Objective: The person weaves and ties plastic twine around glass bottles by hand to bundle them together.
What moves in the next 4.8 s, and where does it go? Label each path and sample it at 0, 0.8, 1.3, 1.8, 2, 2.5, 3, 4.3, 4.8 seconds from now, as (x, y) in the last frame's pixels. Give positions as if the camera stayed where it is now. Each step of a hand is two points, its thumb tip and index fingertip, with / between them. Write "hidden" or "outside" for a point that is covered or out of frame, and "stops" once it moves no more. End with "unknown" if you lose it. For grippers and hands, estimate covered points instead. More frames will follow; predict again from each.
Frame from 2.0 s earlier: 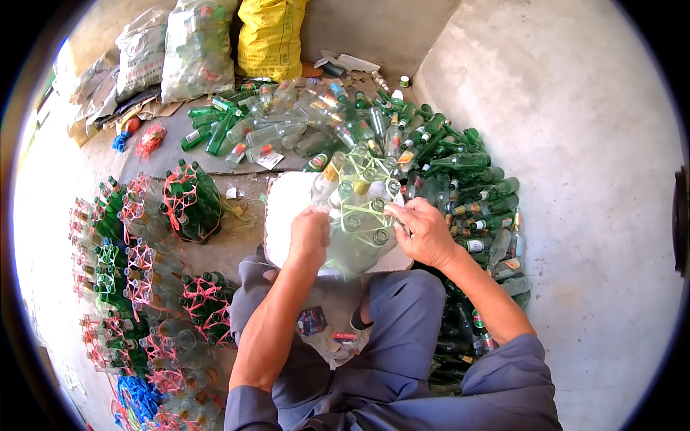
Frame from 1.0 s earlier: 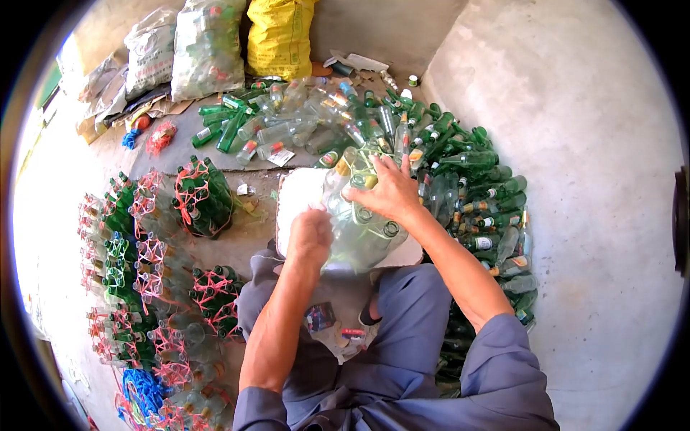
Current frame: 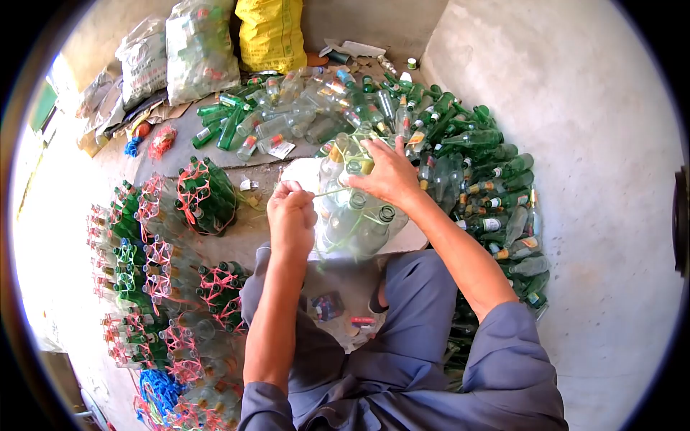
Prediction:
light green plastic twine: (343, 191) (360, 212) stops
left hand: (310, 193)/(299, 190) (352, 242)/(351, 239) (356, 233)/(350, 237) (359, 226)/(354, 237) (359, 225)/(354, 236) (366, 220)/(364, 234) (366, 221)/(370, 234) (357, 238)/(354, 252) (353, 241)/(349, 255)
right hand: (349, 181)/(368, 141) (349, 184)/(368, 143) (374, 196)/(376, 185) (375, 211)/(372, 201) (369, 217)/(368, 205) (373, 224)/(357, 200) (377, 218)/(362, 192) (377, 203)/(376, 193) (383, 189)/(385, 187)

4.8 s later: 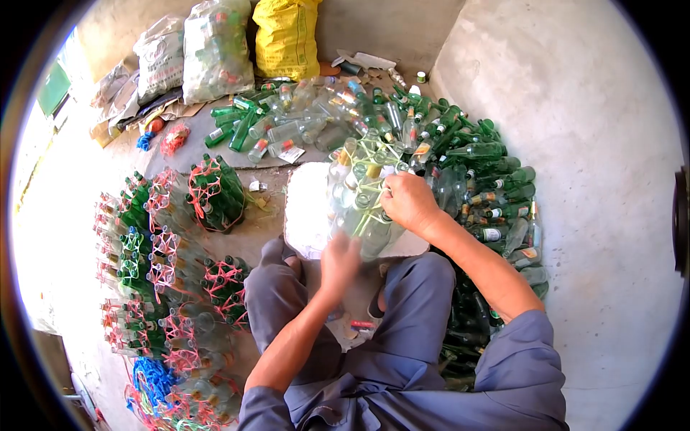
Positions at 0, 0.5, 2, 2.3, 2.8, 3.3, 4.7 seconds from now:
light green plastic twine: (367, 211) (367, 209) (372, 201) (370, 203) (370, 217) (375, 221) (381, 193)
left hand: (356, 239)/(352, 252) (362, 241)/(356, 255) (349, 242)/(340, 246) (339, 272)/(331, 275) (356, 326)/(352, 325) (362, 335)/(359, 334) (369, 213)/(379, 189)
right hand: (387, 190)/(389, 189) (386, 181)/(386, 185) (398, 179)/(406, 181) (404, 172)/(409, 179) (369, 242)/(361, 246) (371, 240)/(362, 243) (359, 249)/(366, 256)

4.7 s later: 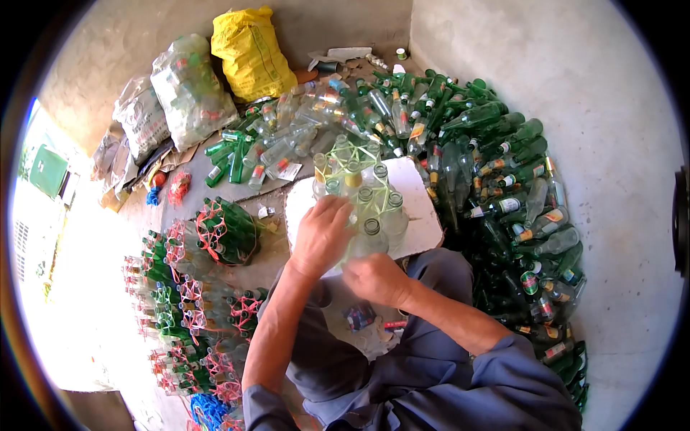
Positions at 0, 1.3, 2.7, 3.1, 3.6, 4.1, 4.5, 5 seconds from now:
light green plastic twine: (357, 207) (352, 203) (351, 209) (344, 211) (352, 217) (364, 225) (353, 224) (353, 221)
left hand: (351, 231)/(352, 204) (347, 231)/(347, 210) (351, 228)/(346, 206) (350, 235)/(343, 209) (346, 223)/(347, 220) (350, 219)/(349, 216) stops
right hand: (346, 272)/(357, 277) (334, 257)/(346, 261) (343, 251)/(343, 273) (347, 203)/(351, 229) (359, 205)/(356, 227) (375, 256)/(384, 266) (351, 229)/(362, 190) (355, 240)/(350, 197)

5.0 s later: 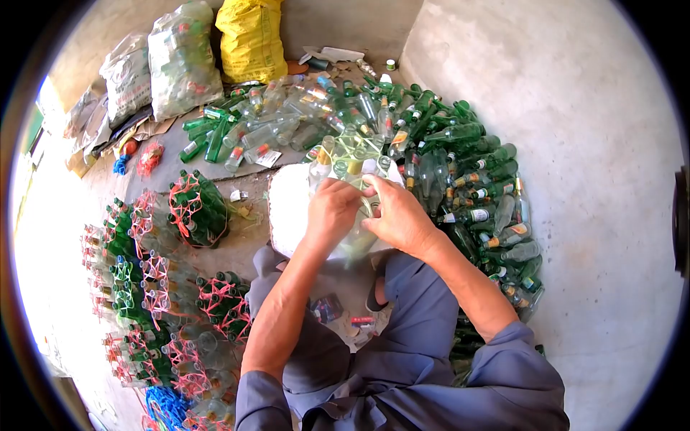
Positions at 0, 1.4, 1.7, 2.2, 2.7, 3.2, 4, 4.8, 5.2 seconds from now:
right hand: (365, 219)/(366, 178) (378, 200)/(383, 203) (380, 189)/(385, 210) (380, 192)/(383, 205) (380, 191)/(384, 192) (382, 193)/(384, 194) (375, 191)/(379, 190) (373, 193)/(379, 197) (372, 194)/(379, 197)

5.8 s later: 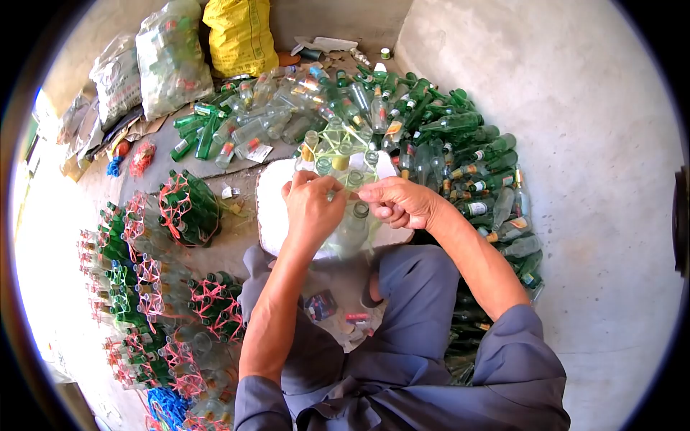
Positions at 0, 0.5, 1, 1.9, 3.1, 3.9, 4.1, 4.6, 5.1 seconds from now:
right hand: (364, 193)/(360, 201) (364, 203)/(345, 199) (367, 205)/(344, 198) (363, 210)/(347, 200) (354, 204)/(355, 199) (346, 202)/(351, 200) (347, 202)/(351, 201) (351, 210)/(355, 209) (347, 239)/(354, 238)

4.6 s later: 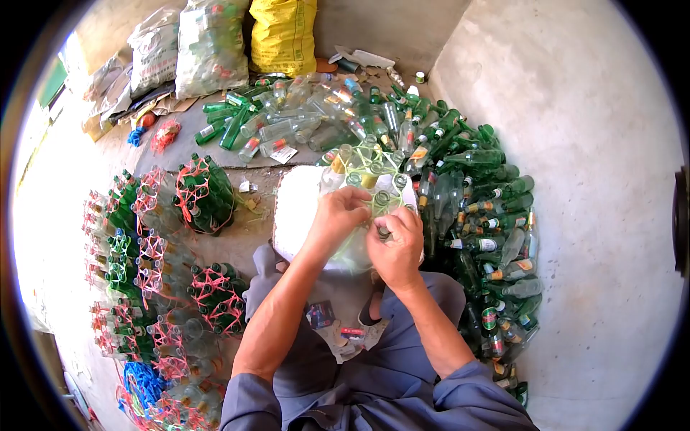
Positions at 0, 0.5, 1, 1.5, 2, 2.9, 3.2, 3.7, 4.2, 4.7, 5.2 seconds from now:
light green plastic twine: (372, 209) (371, 215) (373, 218) (375, 219) (373, 222) (373, 221) (374, 221) (371, 224) (370, 225) (387, 219) (382, 209)
right hand: (374, 228)/(379, 228) (366, 256)/(373, 256) (357, 261)/(364, 261) (356, 261)/(362, 261) (378, 256)/(380, 252) (361, 255)/(358, 256) (357, 259)/(355, 258) (390, 261)/(392, 254) (393, 255)/(392, 253) (423, 233)/(418, 234) (399, 206)/(399, 211)

